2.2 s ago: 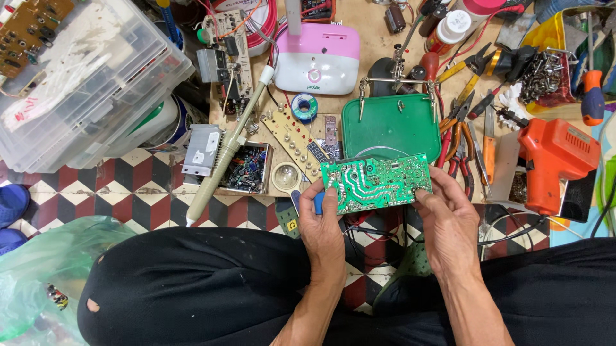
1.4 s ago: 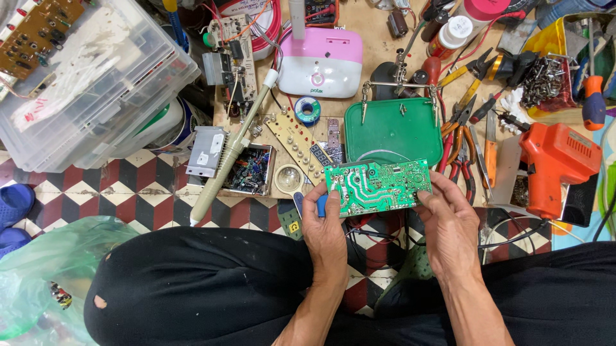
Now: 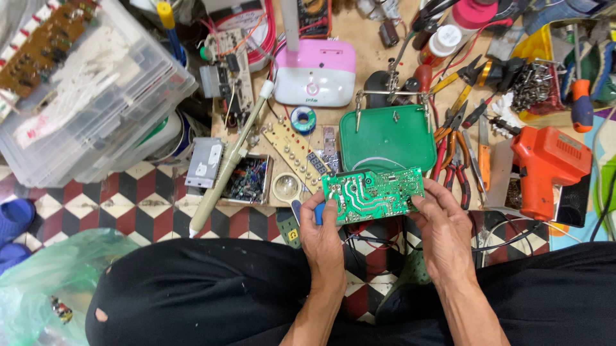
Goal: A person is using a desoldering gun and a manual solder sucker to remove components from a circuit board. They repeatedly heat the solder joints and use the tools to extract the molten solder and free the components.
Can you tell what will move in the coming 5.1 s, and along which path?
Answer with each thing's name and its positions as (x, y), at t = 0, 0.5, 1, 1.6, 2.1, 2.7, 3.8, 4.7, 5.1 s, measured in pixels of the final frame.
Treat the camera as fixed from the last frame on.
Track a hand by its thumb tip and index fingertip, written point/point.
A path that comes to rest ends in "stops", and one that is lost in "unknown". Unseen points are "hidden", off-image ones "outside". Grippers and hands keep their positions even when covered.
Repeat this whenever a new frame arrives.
green circuit board: (373, 195) (370, 193) (384, 168) (388, 156) (391, 151) stops
left hand: (329, 203)/(327, 195) (331, 200)/(324, 193) (346, 168)/(340, 162) (352, 159)/(341, 149) (324, 136)/(315, 109) (395, 31)/(372, 70) (277, 217)/(293, 235) (288, 250)/(274, 231) (279, 232)/(287, 257)
right hand: (417, 198)/(419, 180) (420, 195)/(423, 175) (429, 177)/(442, 158) (430, 161)/(449, 141) outside (492, 161)/(485, 140) (441, 180)/(435, 148) (473, 243)/(449, 229) (460, 231)/(431, 217)

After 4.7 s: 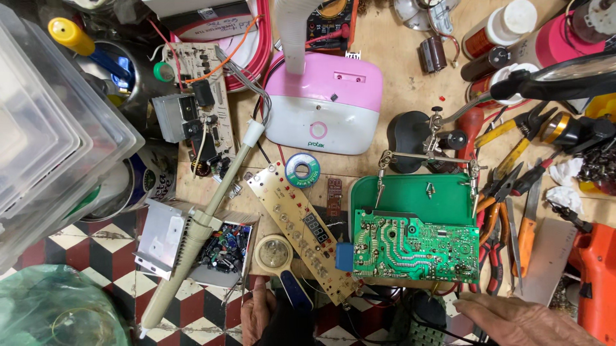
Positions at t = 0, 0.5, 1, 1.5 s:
left hand: (271, 300)/(256, 278) (262, 277)/(270, 309) unknown
right hand: (488, 336)/(460, 305) (477, 331)/(443, 300) outside/(489, 308) outside

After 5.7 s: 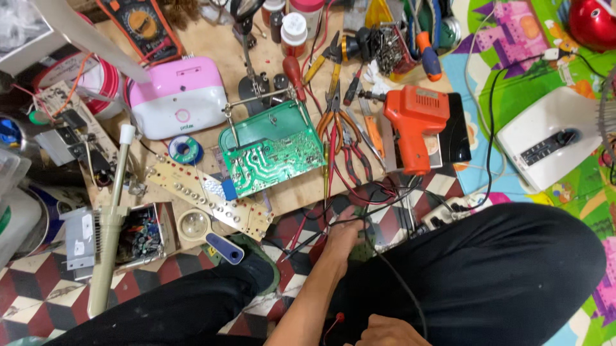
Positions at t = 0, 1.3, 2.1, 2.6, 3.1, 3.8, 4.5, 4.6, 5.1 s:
red multimeter probe: hidden hidden (407, 212) (414, 185) (340, 269) (233, 171) (163, 197) (158, 192) (140, 182)
black multimeter probe: hidden hidden (427, 230) (420, 179) (359, 240) (243, 149) (314, 138) (309, 150) (300, 142)
left hand: (363, 225)/(356, 207) (380, 200)/(371, 200) (372, 200)/(393, 205) (363, 270)/(342, 295) (410, 341)/(391, 318) (215, 203)/(210, 191) (160, 216)/(172, 182) (165, 208)/(163, 180) (141, 183)/(149, 160)
right hand: outside (372, 284)/(376, 273) (405, 236)/(392, 254) (435, 187)/(427, 213) (333, 243)/(298, 247) (209, 156)/(204, 145) (308, 142)/(311, 95) (310, 138)/(303, 105) (296, 149)/(285, 131)

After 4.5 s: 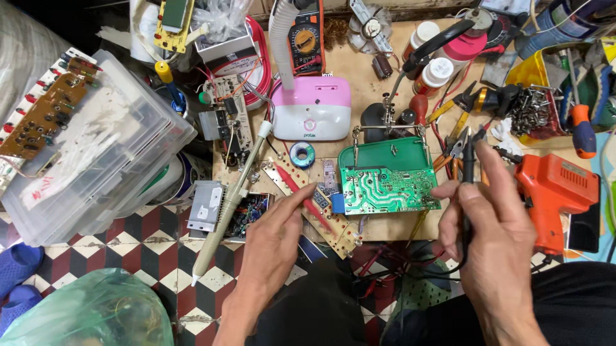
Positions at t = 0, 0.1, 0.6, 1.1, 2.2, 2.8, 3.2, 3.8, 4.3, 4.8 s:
red multimeter probe: (303, 198) (303, 193) (290, 180) (323, 190) (329, 195) stops
black multimeter probe: (467, 187) (463, 199) (445, 186) (417, 198) (395, 206) stops
left hand: (296, 213)/(313, 187) (302, 208)/(312, 184) (295, 182)/(297, 162) (339, 180)/(340, 173) (347, 185)/(347, 180) stops
right hand: (463, 190)/(473, 145) (475, 189)/(466, 154) (443, 192)/(429, 170) (397, 181)/(400, 172) (381, 195)/(383, 188) (381, 193)/(384, 188) (382, 192)/(384, 186) (381, 192)/(383, 185) stops

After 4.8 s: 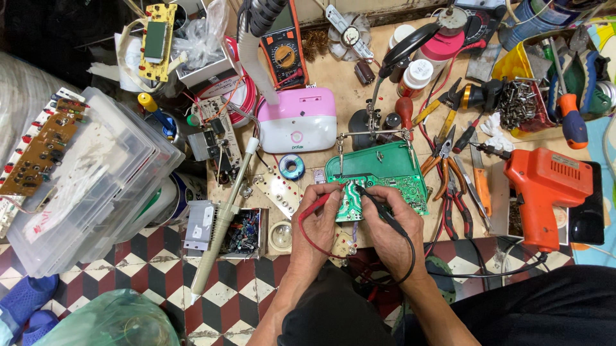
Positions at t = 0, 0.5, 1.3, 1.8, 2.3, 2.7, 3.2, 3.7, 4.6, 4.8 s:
red multimeter probe: (320, 202) (320, 202) (322, 198) (320, 200) (318, 205) (318, 203) (317, 202) (322, 193) (325, 185) (325, 185)
left hand: (336, 193)/(337, 190) (336, 193)/(337, 189) (340, 188)/(344, 187) (339, 191)/(343, 187) (338, 194)/(342, 193) (336, 194)/(340, 192) (335, 192)/(338, 186) (342, 185)/(345, 184) (343, 180)/(344, 181) (343, 180)/(344, 180)

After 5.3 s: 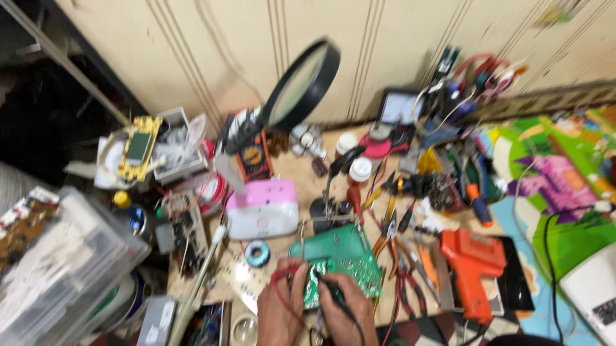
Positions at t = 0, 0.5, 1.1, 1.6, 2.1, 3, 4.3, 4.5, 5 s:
green circuit board: (339, 282) (339, 282) (339, 282) (339, 282) (339, 282) (334, 285) (335, 284) (335, 277) (348, 269)
red multimeter probe: (287, 273) (287, 272) (287, 271) (281, 278) (252, 289) (288, 282) (281, 290) (286, 286) (310, 306)
black multimeter probe: (336, 294) (333, 297) (334, 295) (333, 302) (374, 298) (379, 284) (384, 274) (391, 266) (507, 322)
left hand: (302, 268)/(304, 267) (303, 267)/(303, 269) (303, 270)/(303, 272) (297, 273)/(300, 274) (267, 279)/(277, 274) (299, 294)/(295, 286) (287, 280)/(276, 260) (276, 266)/(297, 259) (333, 290)/(335, 278)
right hand: (321, 288)/(321, 279) (318, 286)/(319, 278) (319, 291)/(319, 282) (319, 293)/(318, 285) (361, 281)/(356, 269) (364, 288)/(375, 265) (365, 266)/(367, 249) (355, 253)/(353, 243) (479, 295)/(469, 275)

